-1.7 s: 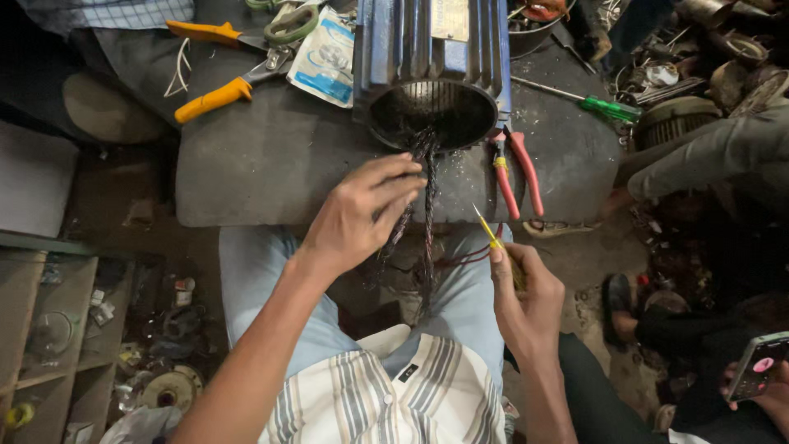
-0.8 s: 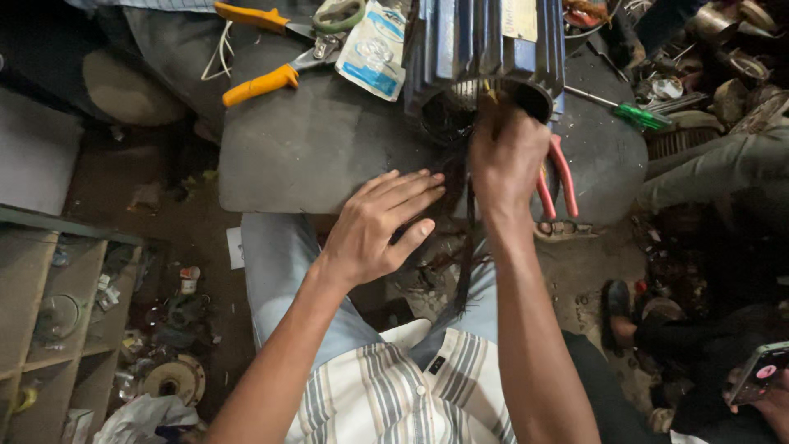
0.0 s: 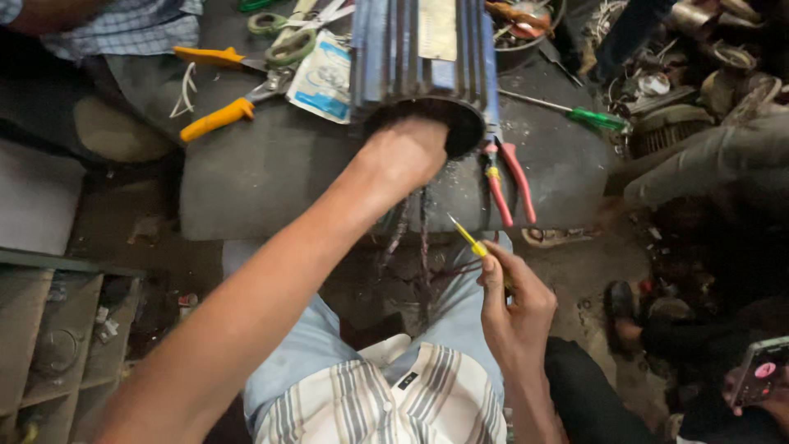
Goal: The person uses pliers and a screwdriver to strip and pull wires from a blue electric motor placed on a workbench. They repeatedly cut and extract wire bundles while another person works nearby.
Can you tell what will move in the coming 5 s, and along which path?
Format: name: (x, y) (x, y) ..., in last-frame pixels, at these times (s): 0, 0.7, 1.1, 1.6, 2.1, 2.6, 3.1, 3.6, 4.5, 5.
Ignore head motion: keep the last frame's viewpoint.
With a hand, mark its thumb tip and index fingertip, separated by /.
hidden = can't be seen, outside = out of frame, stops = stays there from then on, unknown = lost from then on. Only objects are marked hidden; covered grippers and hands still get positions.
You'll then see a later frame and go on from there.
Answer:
small yellow screwdriver: (478, 248) (459, 269) (456, 262) (480, 187) (459, 151) (454, 157) (463, 155) (447, 147) (455, 153) (447, 137)
dark copper wire bundle: (411, 216) (410, 204) (404, 181) (404, 184) (418, 169) (420, 167) (420, 168) (418, 164) (418, 170) (419, 170)
left hand: (438, 140)/(438, 128) (425, 134)/(434, 121) (377, 187)/(377, 178) (354, 232)/(350, 197) (410, 176)/(395, 144) (406, 183)/(400, 154) stops
right hand: (487, 256)/(486, 242) (470, 279)/(468, 262) (466, 273)/(467, 255) (484, 197)/(492, 178) (463, 153)/(466, 153) (456, 160)/(460, 156) (469, 162)/(473, 165) (446, 157)/(452, 161) (463, 162)/(468, 159) (449, 135)/(460, 147)

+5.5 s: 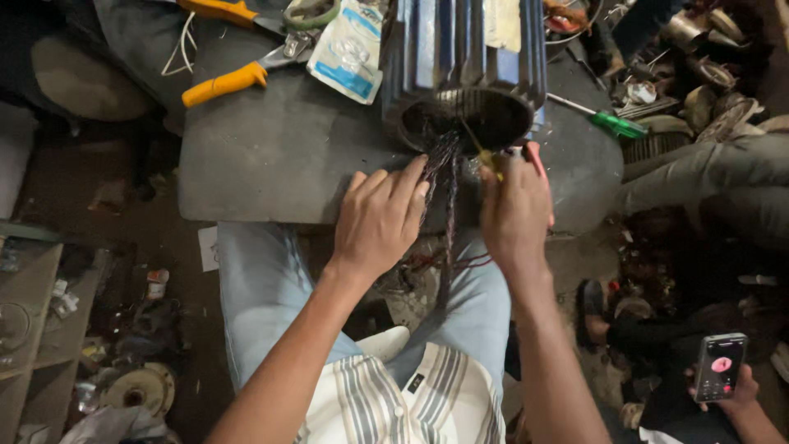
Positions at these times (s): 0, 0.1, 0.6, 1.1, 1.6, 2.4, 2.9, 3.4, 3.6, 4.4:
small yellow screwdriver: (485, 155) (483, 164) (470, 161) (469, 137) (470, 140) (409, 220) (342, 96) (341, 83) (335, 82) (351, 82)
red-handled pliers: (534, 163) (534, 163) (534, 163) (534, 163) (534, 163) (534, 163) (529, 192) (470, 193) (446, 168) (464, 173)
left hand: (424, 190)/(422, 160) (424, 189)/(421, 159) (424, 191)/(417, 153) (423, 191)/(417, 147) (424, 193)/(419, 146) (422, 222)/(438, 202) (351, 88)/(344, 91) (350, 88)/(337, 97) (345, 88)/(333, 97) (353, 90)/(339, 103)
right hand: (488, 173)/(496, 162) (487, 172)/(494, 163) (469, 171)/(476, 183) (475, 146)/(481, 165) (473, 139)/(476, 157) (427, 260)/(424, 248) (522, 215)/(537, 201) (489, 245)/(470, 197) (460, 201)/(434, 165) (457, 209)/(468, 203)

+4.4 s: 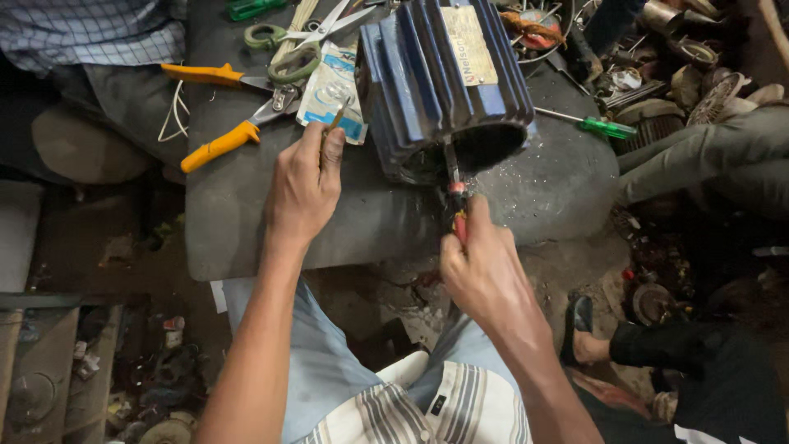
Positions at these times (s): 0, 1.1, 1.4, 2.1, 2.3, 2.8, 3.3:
small yellow screwdriver: (337, 121) hidden hidden hidden hidden outside outside
red-handled pliers: (457, 199) (474, 200) (478, 202) (465, 214) (483, 223) (507, 175) (516, 165)
blue electric motor housing: (448, 89) (447, 83) (447, 83) (446, 85) (446, 85) (449, 78) (453, 72)
dark copper wire bundle: (446, 216) (475, 200) (473, 200) (476, 206) (474, 208) (467, 202) (467, 202)
left hand: (339, 130)/(328, 142) outside unknown
right hand: (455, 231)/(466, 224) (493, 219)/(457, 189) (493, 214)/(456, 183) (473, 227)/(455, 218) (510, 229)/(476, 210) (517, 153)/(505, 178) (512, 138)/(516, 173)

